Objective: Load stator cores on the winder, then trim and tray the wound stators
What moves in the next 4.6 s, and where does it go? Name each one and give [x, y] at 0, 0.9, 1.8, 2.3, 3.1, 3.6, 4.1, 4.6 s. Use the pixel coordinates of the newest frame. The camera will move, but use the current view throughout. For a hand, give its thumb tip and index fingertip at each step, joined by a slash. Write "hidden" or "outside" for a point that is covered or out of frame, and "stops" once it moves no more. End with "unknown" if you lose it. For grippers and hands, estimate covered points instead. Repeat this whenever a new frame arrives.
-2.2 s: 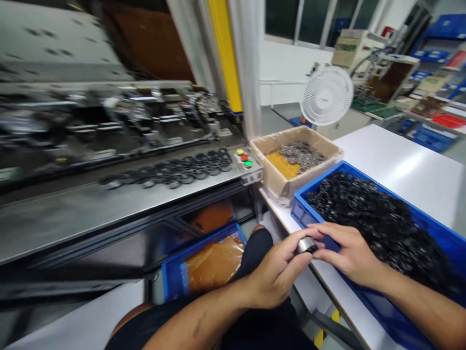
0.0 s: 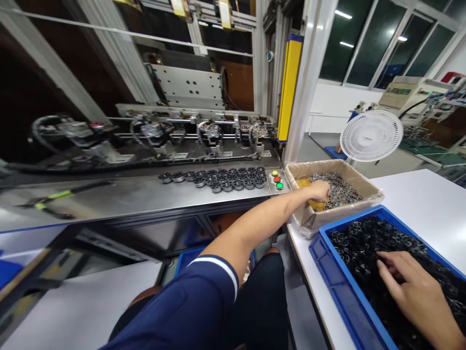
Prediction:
silver stator core: hidden [343, 304] [332, 300] [332, 298] [335, 292] [312, 273] [333, 296] [335, 301]
black plastic end cap: hidden [355, 316] [343, 310] [339, 310] [337, 300] hidden hidden hidden
left hand: [336, 201]/[335, 195] outside/[352, 293] outside/[341, 290] [339, 337]/[341, 286] [341, 305]/[348, 290] [330, 295]/[329, 266] [348, 338]/[348, 280] [351, 345]/[350, 289]
right hand: [380, 266]/[377, 258] [363, 315]/[357, 306] [354, 330]/[344, 310] [351, 332]/[343, 309] [337, 310]/[336, 279] [389, 263]/[385, 262] [362, 312]/[352, 300] [354, 322]/[351, 300]

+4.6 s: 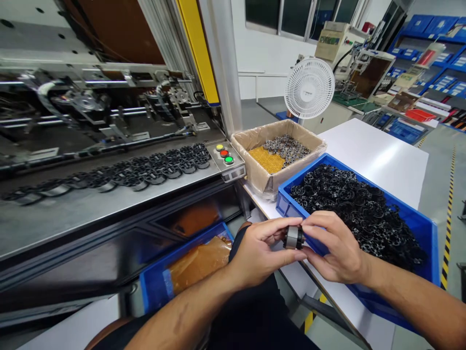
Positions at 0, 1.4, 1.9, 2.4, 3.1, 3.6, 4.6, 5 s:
silver stator core: [292, 237] [83, 195] hidden hidden hidden hidden hidden hidden
silver stator core: hidden hidden hidden hidden [284, 153] [294, 234] [295, 235] [296, 238]
left hand: [308, 261]/[304, 223] [103, 198]/[104, 188] [139, 164]/[137, 150] unknown
right hand: [309, 244]/[301, 230] [318, 215]/[307, 208] [324, 209]/[320, 206] [328, 200]/[319, 200] [322, 204]/[319, 200] [315, 235]/[308, 233] [312, 243]/[304, 234] [308, 250]/[304, 232]

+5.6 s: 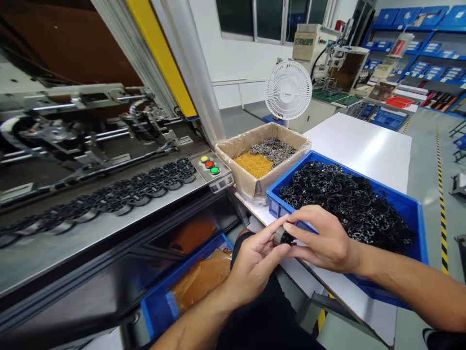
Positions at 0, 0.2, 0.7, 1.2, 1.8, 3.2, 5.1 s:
silver stator core: [280, 236] [282, 236] [266, 223] [274, 230] [284, 236] [281, 241] [99, 216]
left hand: [289, 250]/[291, 220] [282, 246]/[289, 224] [276, 228]/[272, 215] [284, 241]/[282, 216] [298, 260]/[291, 223] [295, 265]/[291, 225] [116, 211]/[104, 211]
right hand: [290, 253]/[285, 229] [287, 250]/[283, 216] [313, 200]/[309, 198] [310, 195]/[304, 192] [299, 237]/[284, 231] [294, 252]/[286, 234] unknown

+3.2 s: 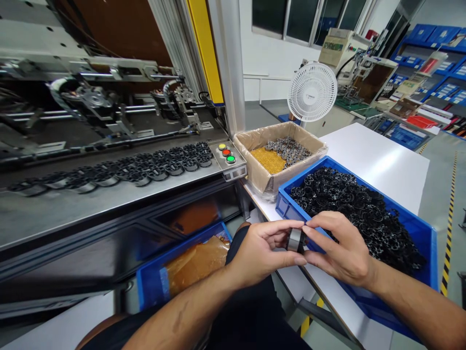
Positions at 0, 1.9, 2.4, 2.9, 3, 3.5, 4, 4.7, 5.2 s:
silver stator core: [294, 240] [121, 183] hidden hidden hidden hidden hidden hidden hidden
silver stator core: hidden hidden hidden hidden hidden [272, 171] [288, 236] [293, 235] [288, 240]
black plastic end cap: hidden hidden hidden hidden hidden hidden [303, 239] [301, 237] [296, 247]
left hand: [308, 266]/[304, 226] [137, 182]/[126, 180] [269, 155]/[265, 150] unknown

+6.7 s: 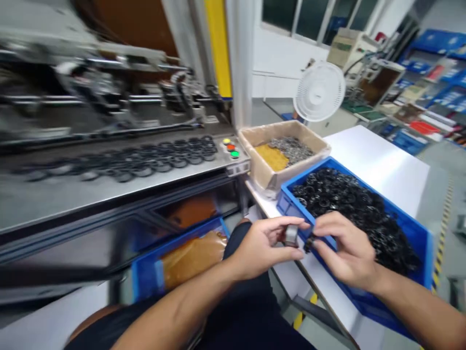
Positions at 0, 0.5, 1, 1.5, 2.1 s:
silver stator core: [291, 235] [296, 237] [294, 238] [296, 236] [302, 251]
black plastic end cap: [309, 240] [304, 238] [301, 240] [300, 240] [307, 257]
left hand: [308, 261]/[308, 224] [312, 262]/[309, 225] [312, 266]/[307, 232] [299, 252]/[307, 218] [299, 266]/[316, 235]
right hand: [319, 242]/[316, 239] [313, 248]/[305, 232] [310, 249]/[301, 238] [307, 249]/[305, 216] [308, 255]/[305, 240]

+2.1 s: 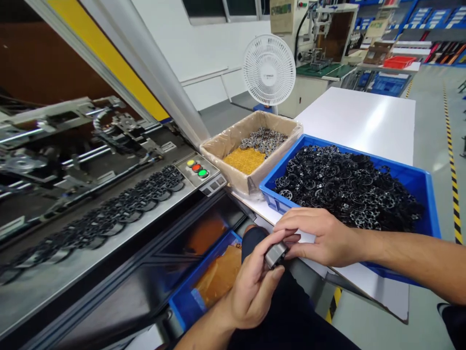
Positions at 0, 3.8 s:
left hand: [279, 268]/[283, 232] outside
right hand: [281, 256]/[275, 241] outside

